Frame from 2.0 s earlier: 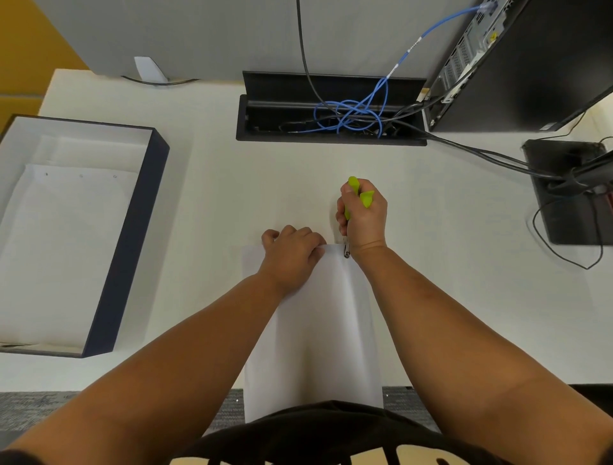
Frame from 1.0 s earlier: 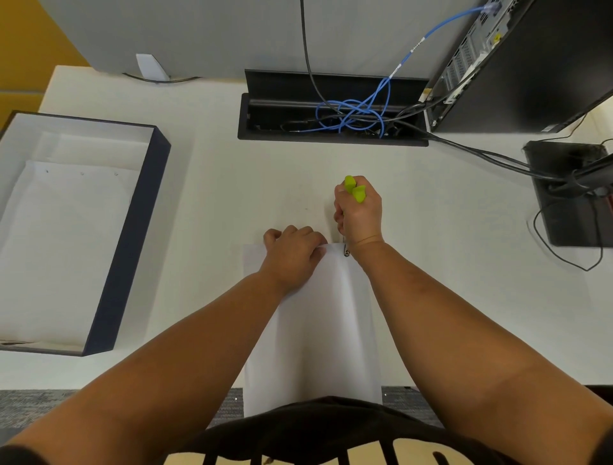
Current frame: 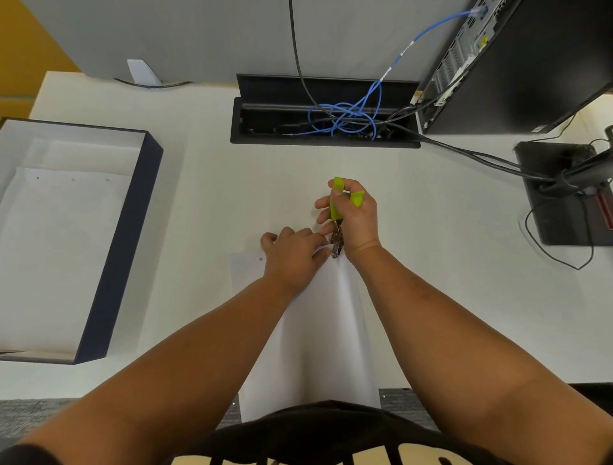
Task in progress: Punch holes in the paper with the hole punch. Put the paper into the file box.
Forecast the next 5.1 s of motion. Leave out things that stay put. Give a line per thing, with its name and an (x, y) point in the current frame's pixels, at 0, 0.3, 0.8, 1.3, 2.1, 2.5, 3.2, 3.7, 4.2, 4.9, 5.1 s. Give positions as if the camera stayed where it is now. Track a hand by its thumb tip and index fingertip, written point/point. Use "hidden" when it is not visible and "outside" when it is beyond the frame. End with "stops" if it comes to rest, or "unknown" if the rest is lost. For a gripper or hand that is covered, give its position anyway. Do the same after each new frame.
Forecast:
green-handled hole punch: (340, 216) (340, 214) (345, 199) (373, 206) (389, 232) (385, 243) stops
stack of white paper sheets: (306, 331) (307, 331) (306, 330) (304, 329) (303, 330) (304, 326) (300, 291) (303, 217) (304, 177) stops
left hand: (326, 243)/(323, 245) (328, 241)/(324, 246) (328, 244)/(325, 248) (325, 243)/(322, 248) (324, 237)/(324, 241) (323, 230)/(321, 234) (283, 209)/(277, 187) (235, 176)/(237, 167) (237, 148)/(231, 128) (244, 175)/(238, 150) (246, 178)/(238, 153)
right hand: (334, 188)/(329, 185) (334, 189)/(331, 183) (341, 169)/(337, 169) (354, 198)/(374, 190) (360, 213)/(398, 192) (362, 209)/(357, 194) (338, 233)/(327, 223) (367, 169)/(359, 148) (370, 159)/(375, 125) (363, 172)/(370, 142) (361, 173)/(369, 146)

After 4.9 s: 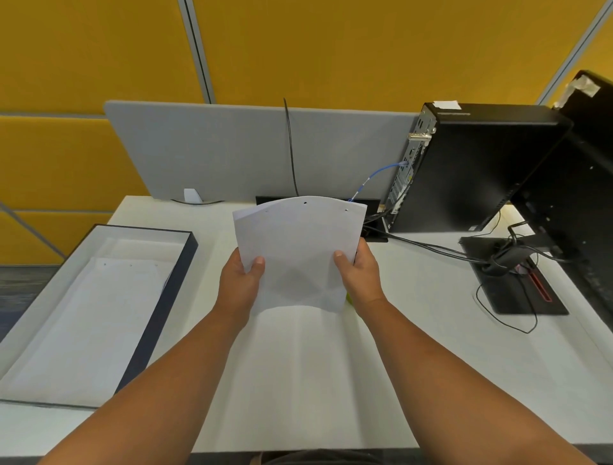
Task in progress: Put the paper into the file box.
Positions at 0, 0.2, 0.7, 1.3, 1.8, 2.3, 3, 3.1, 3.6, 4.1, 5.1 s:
stack of white paper sheets: (299, 255) (299, 254) (299, 243) (297, 258) (298, 254) (292, 247) (271, 296) (259, 298) (170, 298) (97, 312) (148, 309)
left hand: (261, 254)/(258, 239) (262, 256)/(258, 241) (260, 245)/(256, 229) (259, 253)/(254, 238) (259, 262)/(252, 245) (251, 257)/(243, 242) (225, 292)/(229, 282) (208, 307)/(216, 283) (110, 314)/(121, 288) (36, 321)/(54, 294) (98, 331)/(114, 300)
right hand: (338, 252)/(340, 234) (336, 253)/(341, 237) (338, 244)/(341, 228) (338, 251)/(340, 233) (336, 257)/(338, 238) (334, 252)/(336, 235) (312, 276)/(318, 255) (303, 278)/(313, 252) (230, 282)/(216, 275) (142, 310)/(141, 290) (190, 302)/(189, 295)

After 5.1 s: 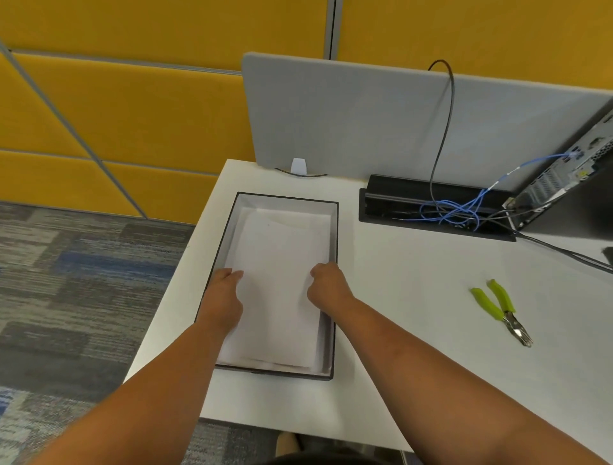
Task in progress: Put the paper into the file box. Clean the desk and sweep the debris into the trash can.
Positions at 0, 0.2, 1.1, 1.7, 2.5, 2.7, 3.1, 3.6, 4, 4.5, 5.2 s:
left hand: (225, 300)/(236, 270) (234, 297)/(233, 273) (242, 301)/(242, 284) (278, 275)/(277, 253) (387, 279)/(382, 257) (412, 294)/(404, 272) (417, 317)/(400, 287) (414, 331)/(388, 291) (413, 330)/(389, 290) (411, 319)/(383, 289) (397, 263)/(369, 244)
right hand: (320, 285)/(313, 276) (315, 287)/(311, 278) (328, 296)/(332, 306) (341, 284)/(337, 258) (449, 300)/(445, 272) (470, 310)/(463, 285) (491, 329)/(480, 313) (487, 336)/(482, 306) (498, 323)/(504, 294) (468, 315)/(475, 293) (460, 285)/(464, 266)

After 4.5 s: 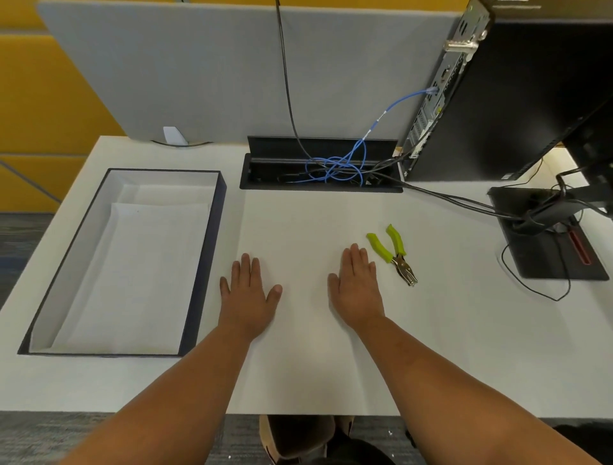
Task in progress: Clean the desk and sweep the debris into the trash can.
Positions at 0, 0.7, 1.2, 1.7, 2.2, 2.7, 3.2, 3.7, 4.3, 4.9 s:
left hand: (277, 284)/(252, 257) (266, 228)/(245, 212) (256, 206)/(258, 197) (259, 220)/(257, 207) (237, 270)/(234, 248) (231, 277)/(231, 248) (233, 275)/(233, 250) (234, 283)/(233, 255) (245, 303)/(243, 277) (244, 310)/(243, 283)
right hand: (335, 273)/(349, 250) (328, 244)/(342, 224) (301, 227)/(309, 204) (302, 260)/(293, 234) (306, 250)/(308, 226) (277, 241)/(271, 220) (265, 252)/(250, 235) (303, 300)/(289, 281) (300, 313)/(301, 280) (307, 294)/(310, 264)

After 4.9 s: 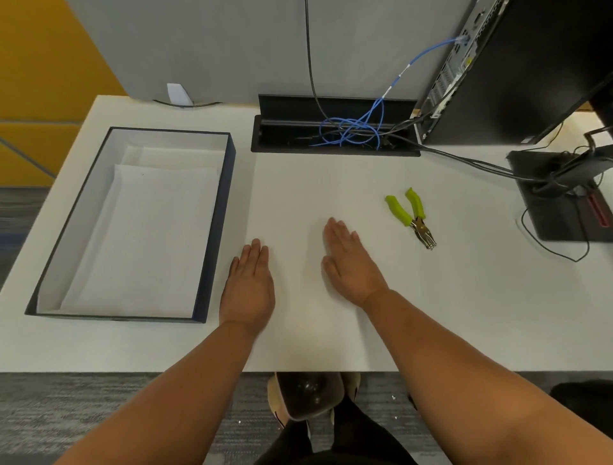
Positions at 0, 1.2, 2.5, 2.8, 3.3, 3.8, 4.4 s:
left hand: (262, 274)/(260, 247) (275, 306)/(271, 276) (284, 355)/(291, 332) (299, 385)/(301, 383) (298, 357)/(326, 357) (292, 354)/(322, 359) (305, 358)/(334, 363)
right hand: (328, 256)/(328, 227) (340, 299)/(334, 265) (349, 325)/(344, 296) (345, 325)/(338, 295) (322, 347)/(308, 318) (293, 317)/(278, 291) (331, 351)/(311, 334)

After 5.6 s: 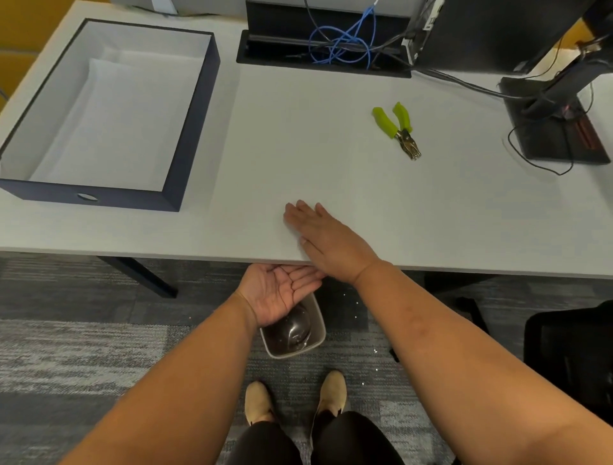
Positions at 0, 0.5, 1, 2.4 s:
tiny white paper punch scraps: hidden (288, 287) (284, 284) (291, 321)
left hand: (285, 257)/(317, 267) (280, 259)/(303, 258) (285, 258)/(304, 261) (278, 299)/(280, 308)
right hand: (303, 234)/(289, 208) (299, 286)/(279, 265) (300, 277)/(282, 248) (309, 230)/(309, 204)

